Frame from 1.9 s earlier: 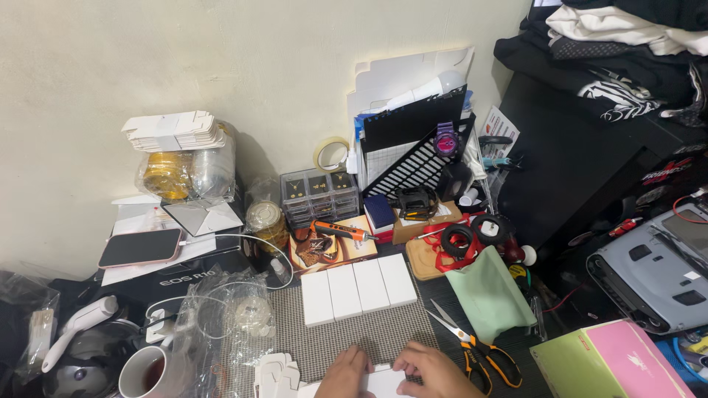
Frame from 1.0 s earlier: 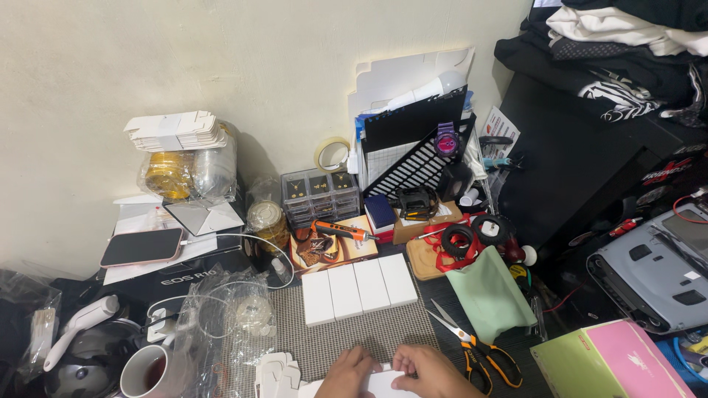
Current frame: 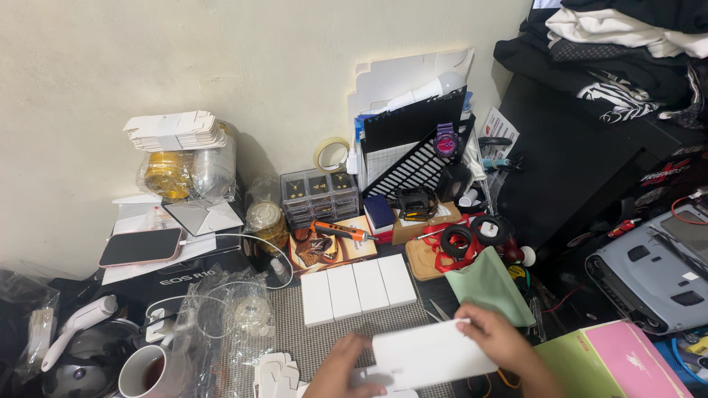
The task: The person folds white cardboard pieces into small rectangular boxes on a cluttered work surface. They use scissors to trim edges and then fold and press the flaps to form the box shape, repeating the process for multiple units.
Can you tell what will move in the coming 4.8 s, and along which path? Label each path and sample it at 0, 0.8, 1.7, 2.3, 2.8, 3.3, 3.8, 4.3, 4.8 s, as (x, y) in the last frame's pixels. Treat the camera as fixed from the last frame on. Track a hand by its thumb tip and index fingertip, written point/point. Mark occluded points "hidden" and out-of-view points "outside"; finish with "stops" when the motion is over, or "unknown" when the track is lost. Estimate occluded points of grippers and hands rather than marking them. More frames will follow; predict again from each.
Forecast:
white cardboard box blank: (426, 356) (383, 306) (397, 316) (401, 336) (399, 319) (406, 323) (407, 328) (405, 336) (408, 345)
left hand: (380, 393)/(370, 351) (377, 316)/(377, 305) (384, 329)/(373, 326) (393, 347)/(398, 316) (394, 352)/(385, 288) (403, 355)/(390, 298) (403, 351)/(406, 334) (393, 338)/(385, 337) (397, 343)/(388, 339)
right hand: (457, 325)/(461, 327) (427, 319)/(431, 297) (418, 323)/(429, 302) (423, 349)/(425, 339) (418, 346)/(420, 333) (421, 341)/(445, 298) (420, 335)/(415, 319) (412, 341)/(410, 332) (407, 342)/(406, 335)

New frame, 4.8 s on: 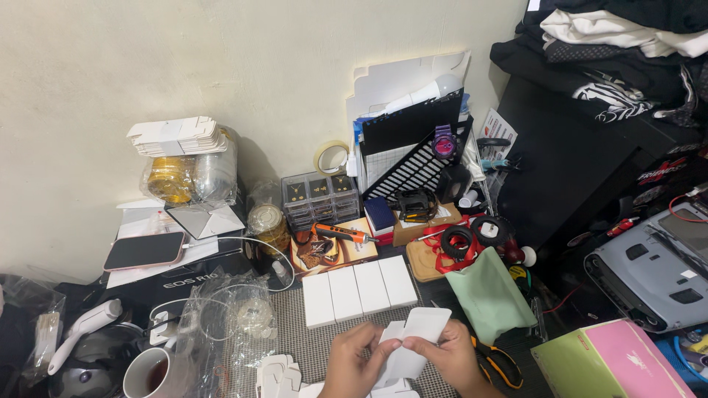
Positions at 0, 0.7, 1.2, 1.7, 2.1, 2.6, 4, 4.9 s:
white cardboard box blank: (408, 345) (410, 321) (413, 314) (413, 303) (408, 296) (394, 331) (394, 341) (388, 330)
left hand: (397, 343)/(388, 339) (399, 343)/(389, 338) (396, 341)/(387, 342) (392, 339)/(385, 340) (392, 338)/(386, 338) (392, 331)/(392, 316) (395, 361)/(385, 304) (402, 354)/(381, 304)
right hand: (408, 342)/(407, 335) (430, 317)/(428, 320) (425, 323)/(423, 322) (427, 319)/(425, 317) (419, 325)/(419, 322) (398, 349)/(392, 334) (413, 331)/(406, 319) (422, 334)/(428, 312)

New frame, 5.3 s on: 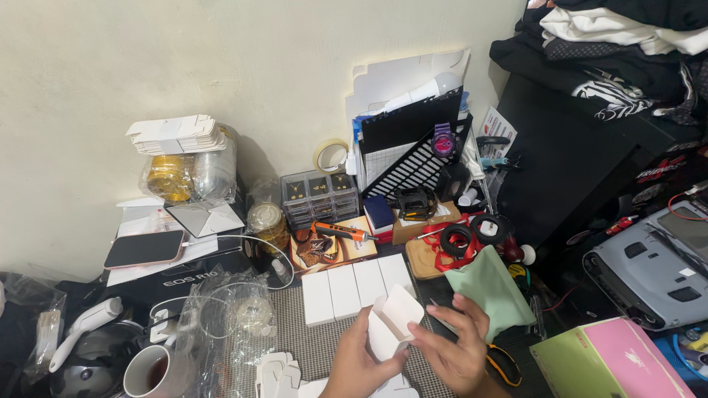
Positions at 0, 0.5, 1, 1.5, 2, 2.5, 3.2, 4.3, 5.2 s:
white cardboard box blank: (391, 329) (383, 327) (392, 329) (398, 334) (400, 335) (381, 331) (401, 332) (396, 329) (402, 346)
left hand: (406, 354)/(387, 307) (398, 346)/(378, 302) (408, 352)/(384, 304) (408, 359)/(387, 307) (403, 359)/(385, 307) (386, 346)/(391, 307) (417, 368)/(405, 312) (409, 363)/(384, 305) (410, 376)/(414, 331)
right hand: (414, 341)/(413, 328) (404, 350)/(402, 332) (418, 341)/(413, 335) (417, 345)/(416, 332) (413, 357)/(408, 331) (396, 356)/(401, 327) (413, 330)/(412, 315) (424, 324)/(424, 316) (431, 349)/(418, 309)

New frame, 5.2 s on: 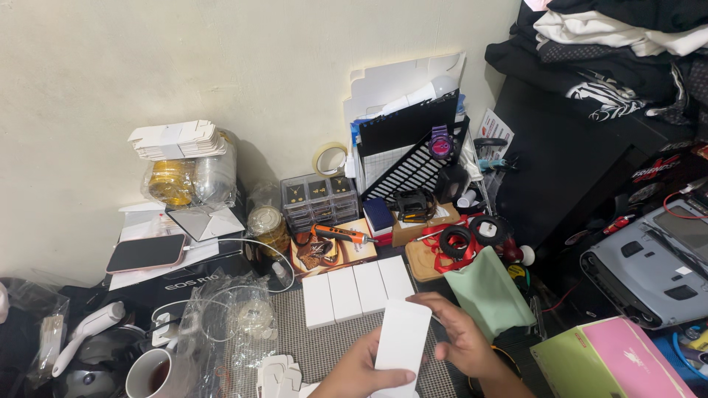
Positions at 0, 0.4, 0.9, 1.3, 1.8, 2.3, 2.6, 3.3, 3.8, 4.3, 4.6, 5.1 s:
white cardboard box blank: (400, 346) (397, 344) (384, 338) (397, 344) (400, 357) (400, 354) (411, 352) (401, 353) (401, 345) (399, 342) (384, 343) (423, 293)
left hand: (408, 376)/(412, 331) (413, 379)/(404, 322) (408, 365)/(391, 311) (413, 375)/(399, 324) (401, 331)/(398, 308) (398, 337)/(396, 317) (395, 339)/(390, 330) (401, 342)/(395, 329) (397, 350)/(397, 337) (396, 356)/(403, 354) (398, 368)/(419, 369) (422, 387)/(415, 361)
right hand: (429, 349)/(417, 309) (417, 332)/(412, 316) (406, 353)/(386, 328) (422, 330)/(421, 310) (408, 328)/(415, 303) (405, 337)/(411, 313) (413, 335)/(414, 327) (406, 336)/(410, 320) (412, 335)/(409, 336) (438, 310)/(417, 281) (431, 314)/(413, 290) (433, 316)/(445, 273)

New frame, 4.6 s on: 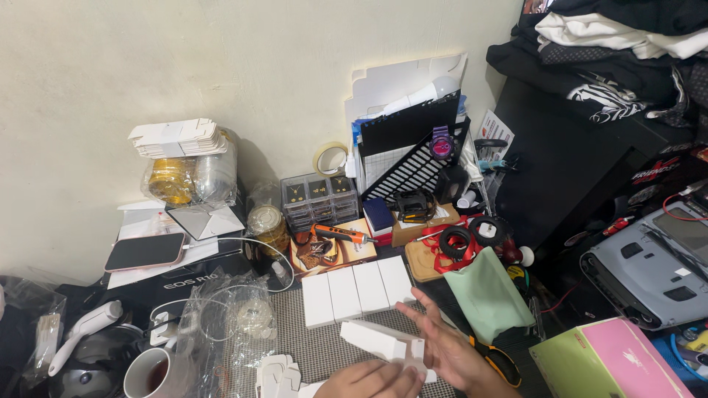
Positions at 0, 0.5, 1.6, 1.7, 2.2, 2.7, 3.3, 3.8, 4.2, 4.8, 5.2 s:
white cardboard box blank: (384, 344) (423, 294) (390, 333) (389, 332) (395, 336) (399, 340) (406, 357) (403, 326) (395, 328) (399, 330) (402, 332)
left hand: (398, 369)/(419, 370) (422, 388)/(415, 362) (414, 362)/(384, 306) (415, 361)/(389, 307) (413, 363)/(385, 306) (408, 360)/(388, 309) (400, 381)/(415, 342) (415, 364)/(383, 296) (411, 359)/(384, 305) (408, 357)/(383, 305) (404, 359)/(385, 305)
right hand: (430, 315)/(413, 291) (433, 317)/(444, 274) (417, 352)/(414, 340) (413, 355)/(409, 344) (423, 339)/(427, 333) (424, 355)/(419, 350) (438, 333)/(431, 326) (429, 331)/(430, 323) (421, 345)/(417, 337) (425, 337)/(426, 335) (417, 342)/(414, 337)

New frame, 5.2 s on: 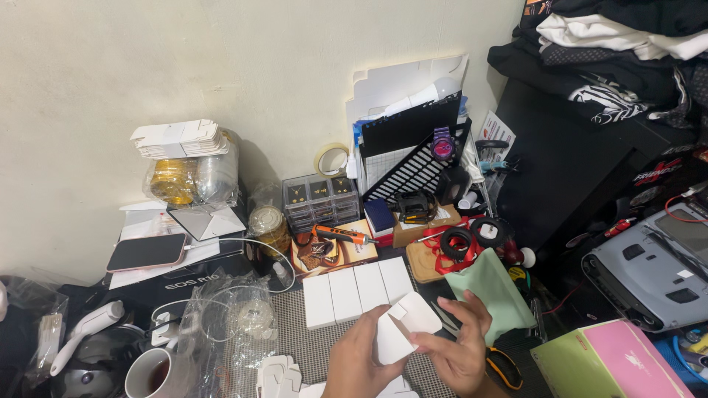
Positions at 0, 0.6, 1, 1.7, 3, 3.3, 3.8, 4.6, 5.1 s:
white cardboard box blank: (402, 332) (401, 359) (402, 345) (389, 347) (401, 359) (401, 354) (408, 359) (400, 358) (396, 344)
left hand: (403, 359)/(385, 305) (403, 359)/(415, 333) (409, 367)/(409, 322) (403, 367)/(400, 319) (397, 344)/(393, 321) (394, 350)/(395, 334) (402, 364)/(377, 304) (412, 396)/(404, 345) (396, 365)/(389, 315)
right hand: (416, 342)/(413, 337) (433, 329)/(434, 312) (425, 322)/(430, 304) (409, 348)/(395, 328) (406, 339)/(412, 317) (409, 340)/(412, 327) (419, 338)/(416, 329) (422, 359)/(411, 355) (422, 373)/(411, 325)

